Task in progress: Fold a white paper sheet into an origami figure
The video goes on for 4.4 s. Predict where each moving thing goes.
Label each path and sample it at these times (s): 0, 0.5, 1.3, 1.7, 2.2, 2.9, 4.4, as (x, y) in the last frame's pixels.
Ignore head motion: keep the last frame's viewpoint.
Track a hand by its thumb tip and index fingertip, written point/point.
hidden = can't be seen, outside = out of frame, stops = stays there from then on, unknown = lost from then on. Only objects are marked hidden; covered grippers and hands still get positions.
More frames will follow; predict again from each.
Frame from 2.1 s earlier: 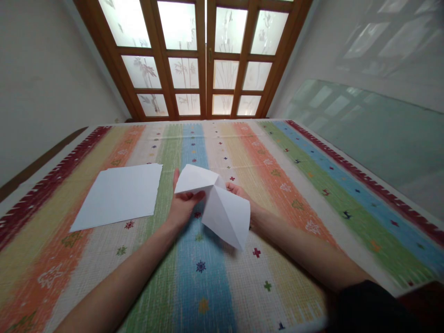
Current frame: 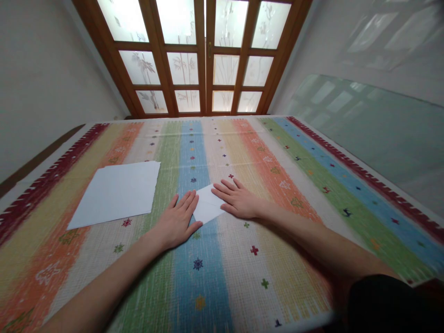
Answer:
left hand: (201, 222)/(200, 197) (204, 225)/(198, 191) (204, 223)/(199, 192) (201, 223)/(202, 205) (200, 214)/(200, 216) (199, 202)/(195, 209) (215, 249)/(213, 212)
right hand: (219, 208)/(210, 192) (226, 217)/(222, 199) (219, 219)/(216, 216) (231, 204)/(226, 196) (222, 212)/(219, 208) (216, 209)/(222, 212) (222, 206)/(223, 205)

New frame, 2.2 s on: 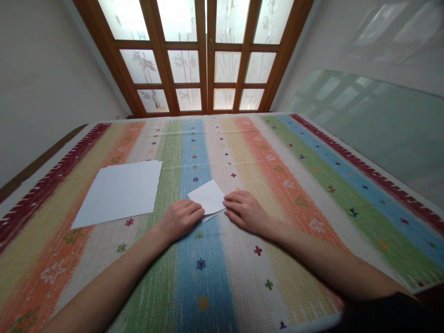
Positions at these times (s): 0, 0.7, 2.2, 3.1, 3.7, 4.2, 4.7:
left hand: (203, 214)/(202, 216) (202, 202)/(197, 209) (218, 249)/(216, 212) (205, 237)/(209, 208) (198, 220)/(204, 212) (204, 210)/(203, 193) (203, 210)/(208, 194)
right hand: (225, 211)/(222, 207) (219, 209)/(224, 211) (225, 206)/(226, 205) (228, 214)/(222, 213) (213, 193)/(206, 184) (217, 193)/(213, 192) (229, 201)/(218, 202)

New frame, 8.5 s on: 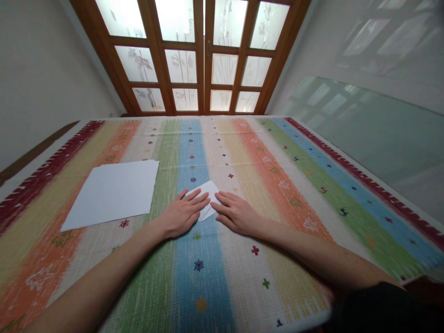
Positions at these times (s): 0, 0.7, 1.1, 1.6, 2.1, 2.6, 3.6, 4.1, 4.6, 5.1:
left hand: (201, 212)/(211, 202) (201, 232)/(209, 214) (201, 253)/(209, 223) (192, 233)/(199, 224) (200, 213)/(203, 193) (201, 210)/(203, 195) (202, 211)/(203, 195) (205, 214)/(203, 195) (206, 214)/(208, 198) (205, 215)/(208, 198)
right hand: (216, 218)/(210, 206) (215, 226)/(210, 205) (211, 235)/(205, 200) (206, 231)/(204, 191) (216, 207)/(213, 196) (219, 227)/(208, 219) (210, 193)/(210, 195) (209, 192)/(211, 194) (209, 190)/(215, 189) (215, 195)/(216, 196)

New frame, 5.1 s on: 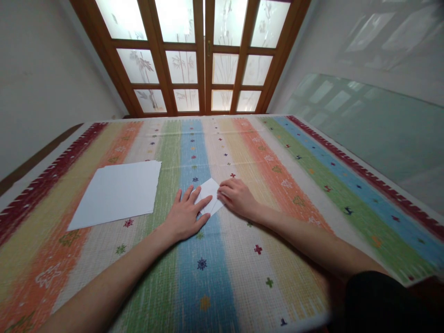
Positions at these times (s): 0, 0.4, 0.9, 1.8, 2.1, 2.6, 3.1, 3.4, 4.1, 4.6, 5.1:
left hand: (208, 215)/(211, 198) (203, 210)/(211, 197) (207, 215)/(211, 198) (208, 213)/(205, 192) (208, 215)/(205, 193) (205, 211)/(204, 178) (202, 214)/(200, 201) (200, 212)/(195, 208) (204, 216)/(197, 215) (206, 220)/(207, 210) (204, 212)/(206, 212)
right hand: (217, 195)/(218, 195) (212, 213)/(214, 203) (213, 211)/(212, 201) (209, 206)/(212, 197) (210, 199)/(209, 194) (224, 199)/(215, 177) (222, 204)/(217, 206) (222, 210)/(218, 206) (226, 210)/(221, 207) (231, 213)/(225, 212) (233, 213)/(229, 212)

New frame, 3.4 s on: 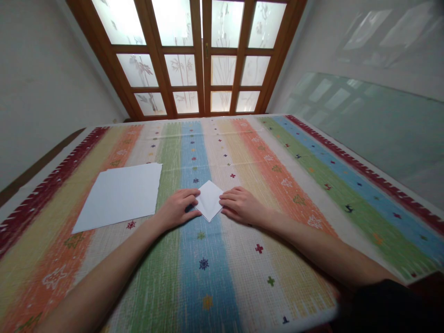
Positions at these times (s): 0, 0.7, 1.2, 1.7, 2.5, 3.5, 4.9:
left hand: (201, 213)/(196, 209) (205, 217)/(198, 216) (207, 220)/(208, 211) (205, 212)/(207, 212) (209, 206)/(205, 212) (211, 206)/(206, 211) (211, 226)/(216, 233)
right hand: (222, 210)/(219, 206) (226, 210)/(222, 207) (231, 213)/(225, 212) (233, 212)/(229, 212) (228, 213)/(223, 197) (216, 223)/(215, 211) (199, 229)/(202, 222)

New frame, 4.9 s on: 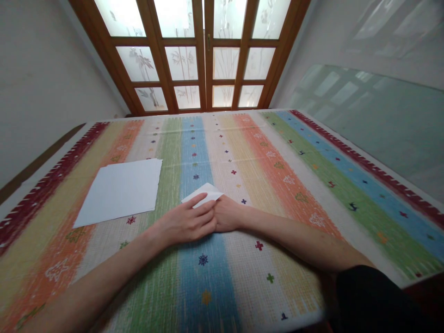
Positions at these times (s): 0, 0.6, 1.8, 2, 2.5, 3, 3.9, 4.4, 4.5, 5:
left hand: (210, 223)/(215, 230) (202, 211)/(200, 214) (214, 210)/(209, 211) (213, 208)/(214, 202) (203, 202)/(199, 173) (200, 214)/(198, 209) (196, 184)/(191, 184) (198, 184)/(191, 159) (199, 183)/(197, 162) (194, 177)/(186, 183)
right hand: (199, 226)/(201, 218) (219, 223)/(211, 210) (222, 218)/(220, 217) (219, 223)/(217, 219) (213, 226)/(218, 221) stops

